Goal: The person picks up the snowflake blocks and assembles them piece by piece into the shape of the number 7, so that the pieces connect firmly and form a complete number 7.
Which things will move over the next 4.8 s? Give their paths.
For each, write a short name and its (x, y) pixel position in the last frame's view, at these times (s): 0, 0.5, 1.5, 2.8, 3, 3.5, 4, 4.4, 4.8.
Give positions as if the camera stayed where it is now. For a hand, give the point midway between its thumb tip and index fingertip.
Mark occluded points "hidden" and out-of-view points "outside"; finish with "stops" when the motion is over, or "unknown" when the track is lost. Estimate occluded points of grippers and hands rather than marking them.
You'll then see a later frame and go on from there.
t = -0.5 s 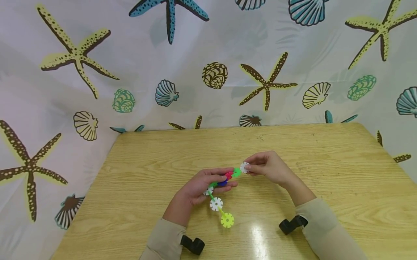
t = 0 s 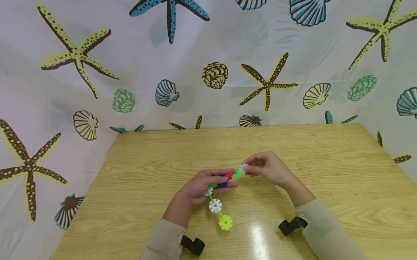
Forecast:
white snowflake block: (244, 168) (248, 170) (248, 173) (241, 170) (239, 171) (237, 173) (235, 170) stops
right hand: (230, 163) (232, 166) (234, 169) (228, 166) (227, 167) (225, 168) (237, 155) (243, 154) (252, 151)

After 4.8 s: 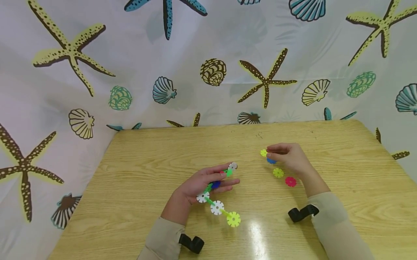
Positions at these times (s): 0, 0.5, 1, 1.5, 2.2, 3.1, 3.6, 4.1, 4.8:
light blue snowflake block: (271, 160) (271, 159) (272, 159) (272, 161) (271, 159) (255, 161) (245, 166) (243, 166) (241, 168)
right hand: (250, 149) (254, 153) (254, 156) (255, 155) (254, 153) (243, 156) (234, 158) (232, 160) (229, 162)

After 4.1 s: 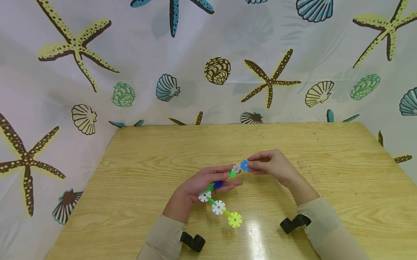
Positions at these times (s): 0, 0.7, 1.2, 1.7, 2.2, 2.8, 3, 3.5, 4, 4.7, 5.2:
light blue snowflake block: (246, 165) (244, 168) (244, 170) (244, 170) (243, 171) (243, 168) (242, 169) (242, 167) (239, 171) stops

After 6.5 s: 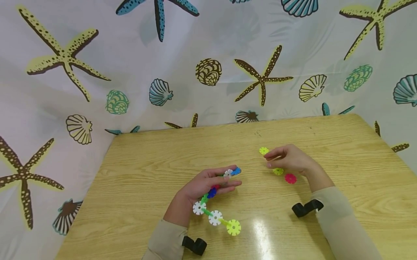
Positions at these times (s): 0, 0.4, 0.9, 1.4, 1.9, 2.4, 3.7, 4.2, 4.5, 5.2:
yellow snowflake block: (278, 170) (278, 170) (277, 169) (275, 169) (275, 166) (272, 164) (259, 163) (253, 165) (248, 165) (245, 167)
right hand: (249, 158) (253, 161) (255, 164) (255, 165) (256, 163) (255, 159) (244, 157) (239, 159) (235, 159) (232, 161)

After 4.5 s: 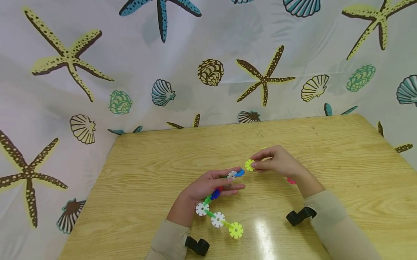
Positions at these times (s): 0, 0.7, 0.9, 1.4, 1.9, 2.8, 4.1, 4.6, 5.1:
yellow snowflake block: (250, 165) (247, 167) (247, 167) (247, 169) (244, 168) stops
right hand: (237, 159) (234, 161) (233, 162) (235, 165) (232, 163) (229, 161) (241, 154) (245, 150) (248, 147)

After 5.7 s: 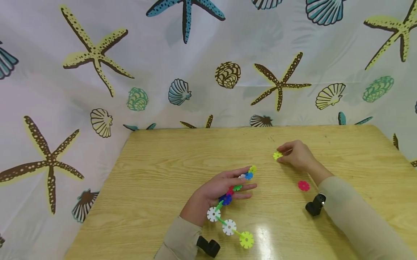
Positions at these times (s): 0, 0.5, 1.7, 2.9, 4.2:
yellow snowflake block: (278, 155) (277, 155) (270, 160) (265, 164) (260, 167)
right hand: (260, 153) (259, 152) (254, 156) (251, 158) (247, 161)

